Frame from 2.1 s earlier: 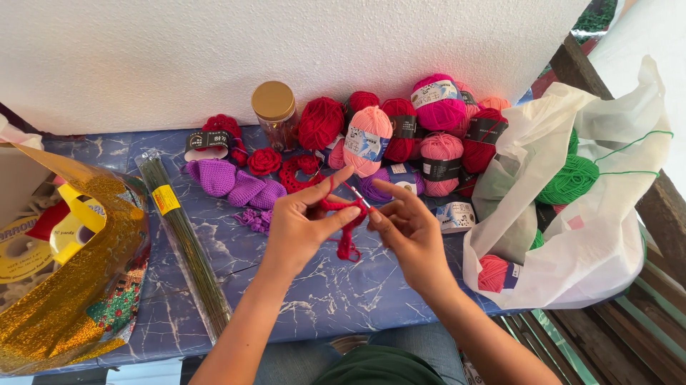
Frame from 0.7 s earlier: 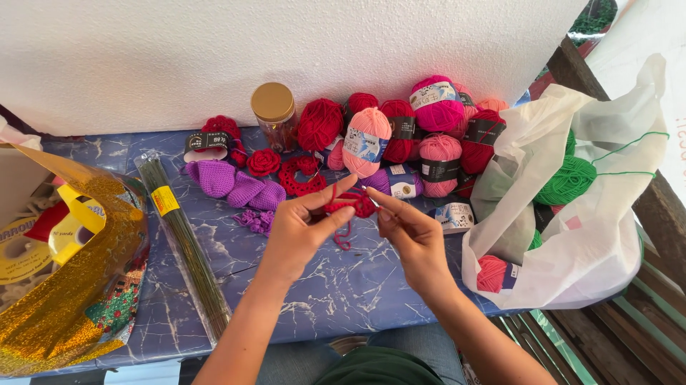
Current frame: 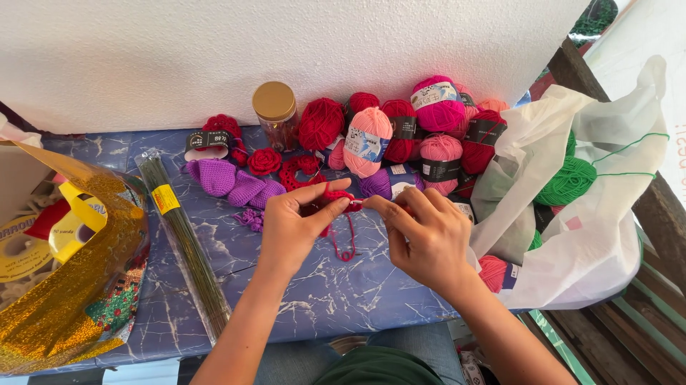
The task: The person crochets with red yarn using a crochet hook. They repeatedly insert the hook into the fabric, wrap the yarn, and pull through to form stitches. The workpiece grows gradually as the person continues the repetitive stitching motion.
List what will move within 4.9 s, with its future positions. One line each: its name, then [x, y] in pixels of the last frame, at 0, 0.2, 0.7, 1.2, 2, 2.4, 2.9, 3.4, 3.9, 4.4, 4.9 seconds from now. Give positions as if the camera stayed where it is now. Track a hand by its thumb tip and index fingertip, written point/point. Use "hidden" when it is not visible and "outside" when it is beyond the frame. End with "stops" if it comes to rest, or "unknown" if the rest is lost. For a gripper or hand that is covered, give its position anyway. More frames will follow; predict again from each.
crochet hook with orange handle: [377, 204] [372, 199] [381, 205] [373, 213] [376, 212] [367, 215] [379, 210] [379, 214] [367, 209] [375, 211] [372, 214]
red crocheted strip: [340, 201] [350, 222] [337, 216] [350, 233] [346, 233] [348, 225] [343, 225] [361, 237] [353, 235] [350, 242] [346, 230]
left hand: [352, 204]/[345, 182] [348, 198]/[354, 180] [339, 197]/[323, 168] [357, 216]/[359, 191] [357, 213]/[348, 182] [363, 216]/[369, 205] [344, 208]/[338, 182] [355, 215]/[349, 181] [364, 209]/[373, 189] [353, 219]/[350, 180] [357, 222]/[350, 187]
right hand: [389, 209]/[368, 202] [380, 204]/[365, 192] [374, 203]/[364, 179] [371, 210]/[357, 196] [380, 212]/[356, 197] [373, 213]/[363, 204] [376, 212]/[364, 201] [364, 230]/[365, 228] [368, 216]/[359, 193] [396, 217]/[371, 207] [396, 216]/[371, 214]

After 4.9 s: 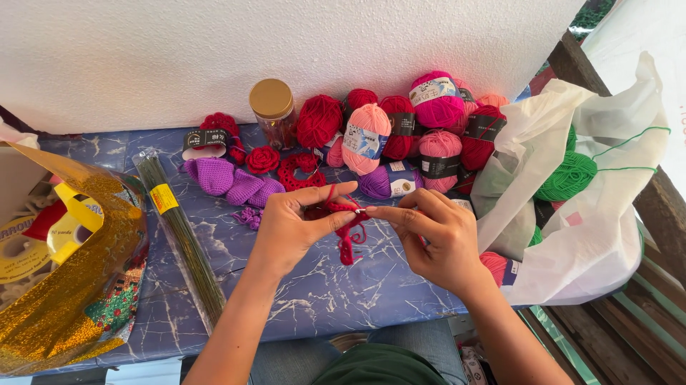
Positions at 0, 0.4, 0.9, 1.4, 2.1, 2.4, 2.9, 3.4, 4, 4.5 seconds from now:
crochet hook with orange handle: [372, 212] [373, 209] [380, 210] [375, 199] [372, 209] [376, 207] [374, 217] [388, 215] [390, 214] [385, 207]
red crocheted strip: [346, 228] [350, 228] [346, 225] [342, 222] [353, 229] [339, 226] [355, 230] [349, 237] [354, 240] [357, 217]
left hand: [357, 219]/[350, 185] [359, 211]/[357, 189] [357, 198]/[358, 193] [355, 198]/[338, 176] [360, 209]/[348, 174] [344, 205]/[341, 181] [364, 212]/[366, 187] [353, 219]/[353, 189] [351, 212]/[344, 182] [357, 213]/[348, 176]
right hand: [396, 214]/[370, 212] [394, 210]/[372, 209] [371, 210]/[367, 205] [385, 208]/[368, 194] [372, 211]/[379, 200] [386, 213]/[369, 195] [374, 213]/[370, 202] [387, 218]/[374, 208] [390, 218]/[384, 194] [386, 212]/[386, 181]

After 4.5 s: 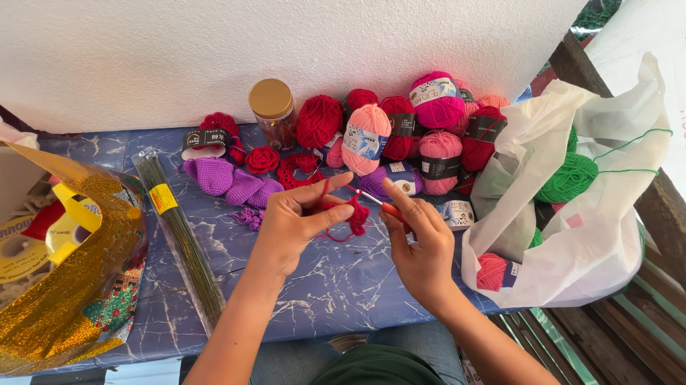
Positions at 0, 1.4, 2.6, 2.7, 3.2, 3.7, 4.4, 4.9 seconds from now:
crochet hook with orange handle: [385, 206] [376, 209] [373, 199] [374, 206] [366, 214] [379, 209] [383, 209] [385, 213]
red crocheted strip: [357, 216] [356, 207] [333, 241] [334, 242] [352, 237] [345, 234] [360, 233] [327, 232]
left hand: [357, 212]/[348, 175] [361, 206]/[344, 172] [347, 204]/[342, 180] [348, 206]/[343, 182] [360, 208]/[368, 201] [352, 213]/[347, 189] [356, 215]/[351, 183] [359, 221]/[353, 186]
right hand: [385, 211]/[386, 181] [369, 210]/[366, 198] [388, 208]/[367, 194] [383, 214]/[364, 198] [370, 213]/[363, 202] [383, 215]/[371, 203] [390, 215]/[372, 198] [401, 214]/[373, 213]

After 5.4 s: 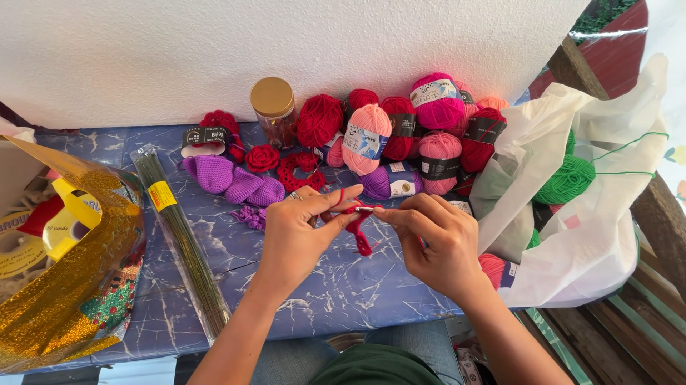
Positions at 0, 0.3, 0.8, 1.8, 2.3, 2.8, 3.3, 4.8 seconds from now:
red crocheted strip: [355, 227] [352, 227] [356, 222] [351, 227] [358, 234] [337, 236] [355, 252] [348, 219]
left hand: [361, 215]/[357, 189] [353, 200]/[365, 198] [362, 205]/[341, 168] [361, 214]/[353, 173] [362, 216]/[355, 185] [365, 217]/[352, 175] [365, 220]/[378, 221] [356, 204]/[358, 177]
right hand: [395, 212]/[376, 215] [393, 215]/[381, 216] [374, 208]/[379, 190] [377, 216]/[384, 200] [385, 220]/[362, 202] [379, 219]/[381, 200] [382, 220]/[358, 203] [385, 214]/[375, 190]

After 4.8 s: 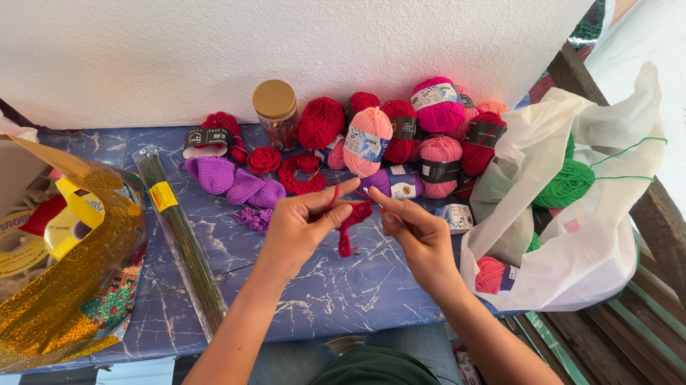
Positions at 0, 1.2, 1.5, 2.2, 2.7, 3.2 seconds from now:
crochet hook with orange handle: [383, 209] [380, 207] [376, 209] [380, 209] [368, 221] [371, 209]
red crocheted strip: [348, 221] [350, 226] [337, 239] [345, 242] [354, 230] [346, 245]
left hand: [356, 207]/[358, 180] [355, 205]/[339, 167] [353, 208]/[349, 185] [346, 209]/[342, 182] [360, 215]/[368, 210] [354, 216]/[348, 185]
right hand: [385, 217]/[375, 193] [387, 210]/[365, 201] [387, 218]/[366, 204] [386, 212]/[374, 196] [373, 223]/[364, 208] [387, 215]/[368, 203]

